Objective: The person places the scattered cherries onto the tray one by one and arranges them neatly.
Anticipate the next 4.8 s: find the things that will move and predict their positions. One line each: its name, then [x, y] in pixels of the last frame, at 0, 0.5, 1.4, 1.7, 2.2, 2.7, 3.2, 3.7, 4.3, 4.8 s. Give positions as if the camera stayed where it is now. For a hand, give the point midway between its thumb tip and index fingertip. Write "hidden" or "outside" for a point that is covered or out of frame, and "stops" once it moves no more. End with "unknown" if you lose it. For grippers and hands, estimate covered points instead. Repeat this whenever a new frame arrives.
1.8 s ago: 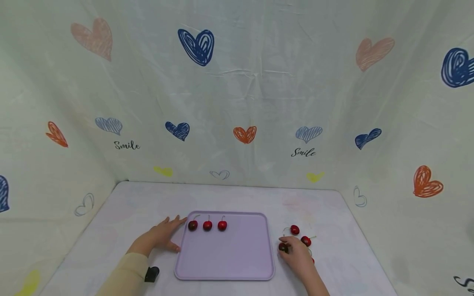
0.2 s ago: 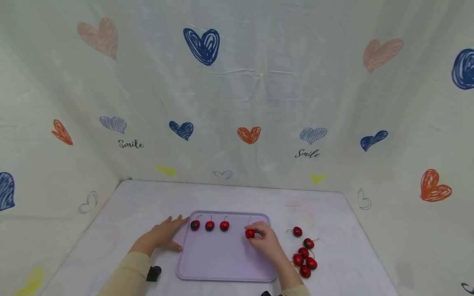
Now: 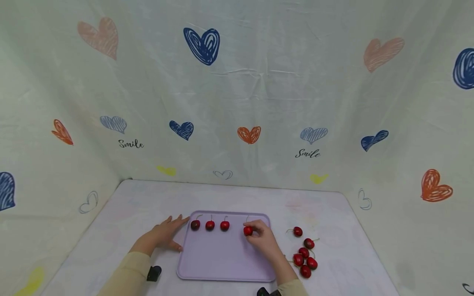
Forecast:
red cherry: [248, 231] [245, 226] [239, 227] stops

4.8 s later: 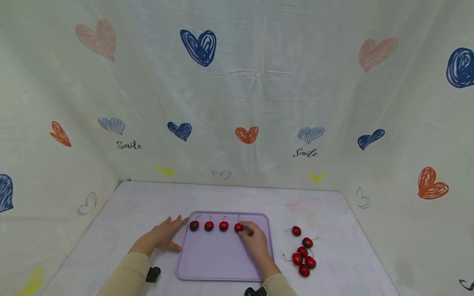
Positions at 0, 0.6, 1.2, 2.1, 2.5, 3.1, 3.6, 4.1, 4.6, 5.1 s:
red cherry: [296, 231] [296, 231] [296, 231] [296, 231] [296, 231] [296, 231] [296, 229] [292, 224] [281, 223] [271, 224]
right hand: [236, 231] [237, 231] [240, 232] [279, 238] [297, 234] [299, 231] [295, 232] [290, 226] [279, 226] [267, 225]

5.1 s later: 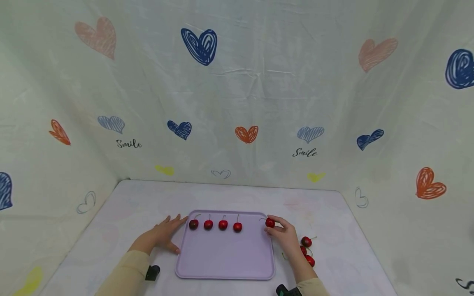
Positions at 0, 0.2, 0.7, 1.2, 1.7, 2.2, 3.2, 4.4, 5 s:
red cherry: [270, 223] [266, 223] [257, 221] [254, 223] [256, 224] [255, 225] stops
right hand: [266, 225] [261, 224] [255, 221] [250, 226] [253, 227] [251, 229] [250, 229] [258, 231] [283, 248]

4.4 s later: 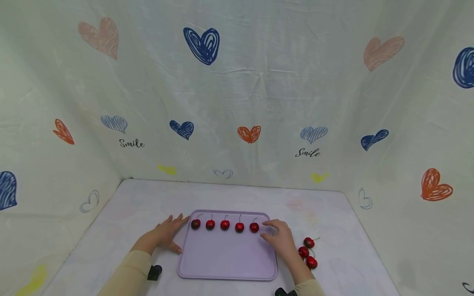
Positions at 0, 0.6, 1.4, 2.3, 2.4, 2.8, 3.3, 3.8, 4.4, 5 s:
red cherry: [298, 258] [298, 258] [298, 258] [297, 259] [297, 257] [292, 253] [276, 256] [258, 256] [238, 252] [221, 250]
right hand: [260, 232] [285, 249] [299, 260] [294, 261] [294, 259] [288, 254] [269, 257] [252, 258] [234, 255] [217, 255]

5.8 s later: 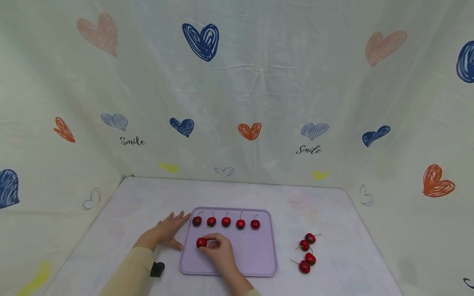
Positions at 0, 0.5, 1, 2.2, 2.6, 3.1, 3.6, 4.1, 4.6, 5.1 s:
red cherry: [201, 243] [195, 241] [193, 242] stops
right hand: [198, 246] [191, 245] [189, 247] stops

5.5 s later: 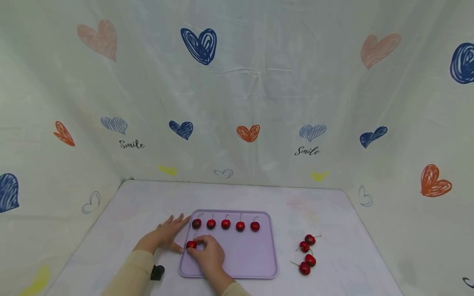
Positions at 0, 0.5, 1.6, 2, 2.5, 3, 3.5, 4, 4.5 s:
red cherry: [304, 268] [304, 268] [304, 268] [304, 267] [304, 266] [301, 267] [297, 268] [292, 267] [286, 262]
right hand: [187, 249] [189, 248] [256, 254] [279, 261] [299, 266] [301, 269] [294, 270] [288, 271] [280, 266]

